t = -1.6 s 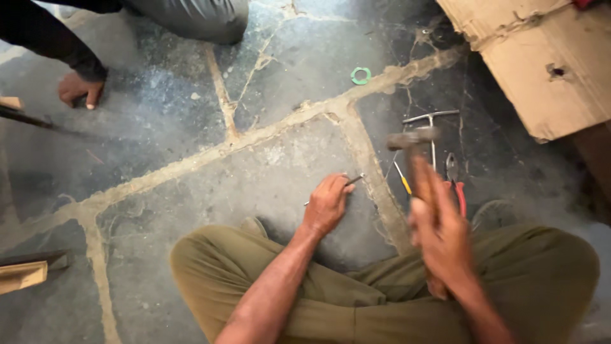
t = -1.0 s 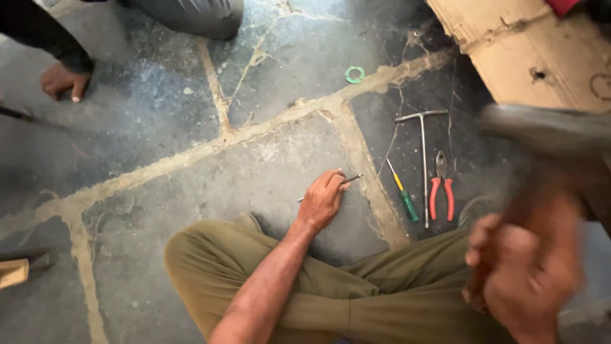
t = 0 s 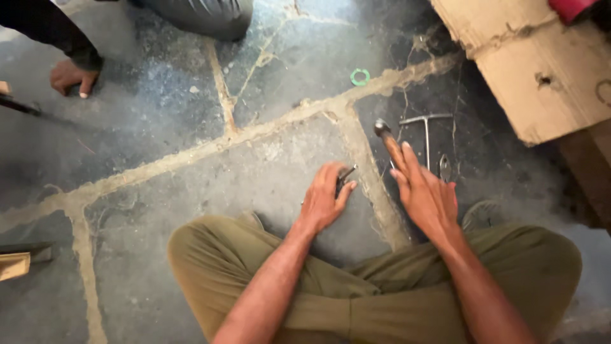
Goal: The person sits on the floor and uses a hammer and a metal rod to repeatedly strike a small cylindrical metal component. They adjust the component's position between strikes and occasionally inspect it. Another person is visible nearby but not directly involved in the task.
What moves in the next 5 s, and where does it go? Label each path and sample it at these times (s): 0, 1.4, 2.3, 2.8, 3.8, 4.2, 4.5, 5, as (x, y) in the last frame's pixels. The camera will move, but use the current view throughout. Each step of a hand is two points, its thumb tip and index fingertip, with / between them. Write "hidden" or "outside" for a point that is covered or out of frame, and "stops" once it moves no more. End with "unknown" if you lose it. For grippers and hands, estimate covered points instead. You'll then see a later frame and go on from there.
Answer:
wooden-handled hammer: (399, 159) (396, 180) (409, 187) stops
thin metal rod: (342, 178) (297, 233) (368, 206) (361, 194) (377, 194) (383, 192) (364, 211) (366, 193)
small cylindrical metal component: (340, 186) (331, 191) (352, 191) (348, 179) (345, 186) (351, 186) (331, 182) (327, 190)
left hand: (349, 184)/(340, 168) (341, 212)/(332, 173) (357, 205)/(353, 181) (351, 194)/(340, 171) (343, 173)/(357, 167) (359, 186)/(359, 174) (308, 156)/(343, 162) (303, 156)/(342, 174)
right hand: (395, 173)/(407, 143) (400, 177)/(409, 162) (368, 208)/(377, 212) (360, 194)/(353, 202) (365, 203)/(372, 188) (364, 197)/(367, 195) (350, 212)/(358, 206) (378, 204)/(374, 188)

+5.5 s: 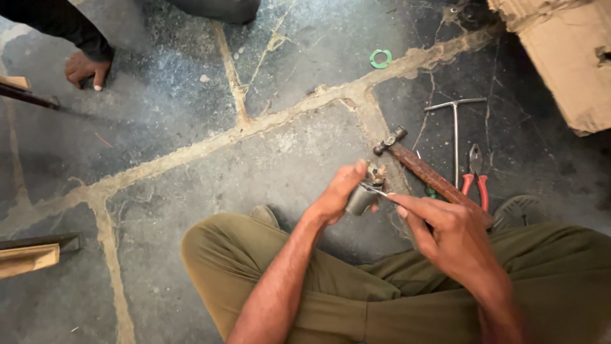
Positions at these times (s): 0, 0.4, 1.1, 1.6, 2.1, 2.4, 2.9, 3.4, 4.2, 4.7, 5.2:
wooden-handled hammer: (432, 180) (432, 180) (432, 180) (432, 180) (432, 180) (432, 180) (432, 180) (432, 180) (432, 180) (423, 170) (422, 157)
thin metal rod: (387, 196) (391, 208) (400, 217) (396, 206) (390, 208) (395, 205) (402, 208) (437, 175) (387, 188) (374, 180) (377, 175)
small cylindrical metal component: (365, 193) (373, 194) (376, 207) (368, 188) (378, 193) (378, 193) (379, 200) (355, 173) (367, 189) (373, 191) (374, 184)
left hand: (362, 164)/(381, 178) (388, 222)/(387, 197) (383, 239)/(388, 214) (383, 209)/(385, 184) (390, 210)/(381, 182) (382, 209)/(375, 185) (380, 217)/(376, 192) (372, 195)/(363, 174) (376, 205)/(373, 172) (373, 188)/(375, 180) (369, 183)/(375, 174)
right hand: (405, 213)/(395, 195) (410, 226)/(400, 204) (420, 232)/(406, 213) (409, 225)/(409, 208) (408, 227)/(406, 217) (400, 214)/(416, 218) (407, 220)/(423, 213) (440, 185)/(442, 178) (389, 206)/(388, 195) (406, 179)/(413, 153) (412, 160)/(427, 145)

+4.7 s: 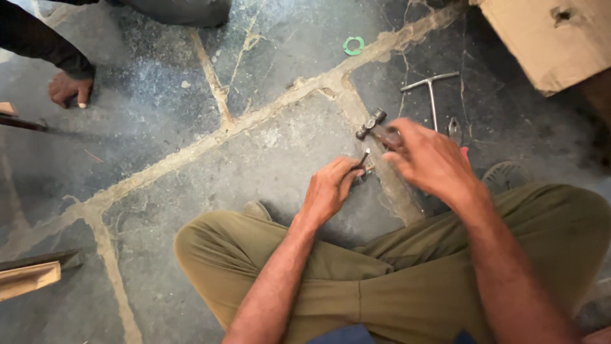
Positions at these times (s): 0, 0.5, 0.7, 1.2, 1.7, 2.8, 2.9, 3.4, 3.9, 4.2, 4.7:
wooden-handled hammer: (403, 148) (404, 137) (493, 53) (425, 183) (516, 179) (430, 199) (495, 200) (546, 217) (551, 223) (464, 192) (433, 199)
right hand: (389, 160)/(393, 133) (395, 142)/(408, 126) (468, 77)/(509, 42) (420, 204)/(433, 168) (470, 214)/(512, 159) (429, 224)/(449, 172) (472, 233)/(523, 170) (492, 247)/(525, 203) (461, 231)/(489, 187) (458, 222)/(482, 168) (428, 218)/(440, 175)

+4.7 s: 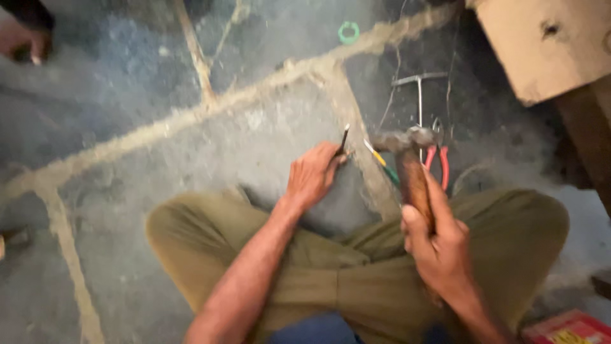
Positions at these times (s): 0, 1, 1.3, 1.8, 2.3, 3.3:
wooden-handled hammer: (415, 193) (410, 194) (430, 191) (482, 186) (541, 186) (412, 146)
left hand: (342, 159)/(339, 153) (335, 149)/(337, 142) (335, 153)/(341, 145) (334, 155)/(341, 147) (334, 156)/(341, 147) (333, 144)/(334, 138)
right hand: (407, 211)/(422, 170) (402, 211)/(416, 178) (424, 213)/(453, 169) (460, 220)/(490, 174) (474, 216)/(507, 165) (403, 145)/(415, 117)

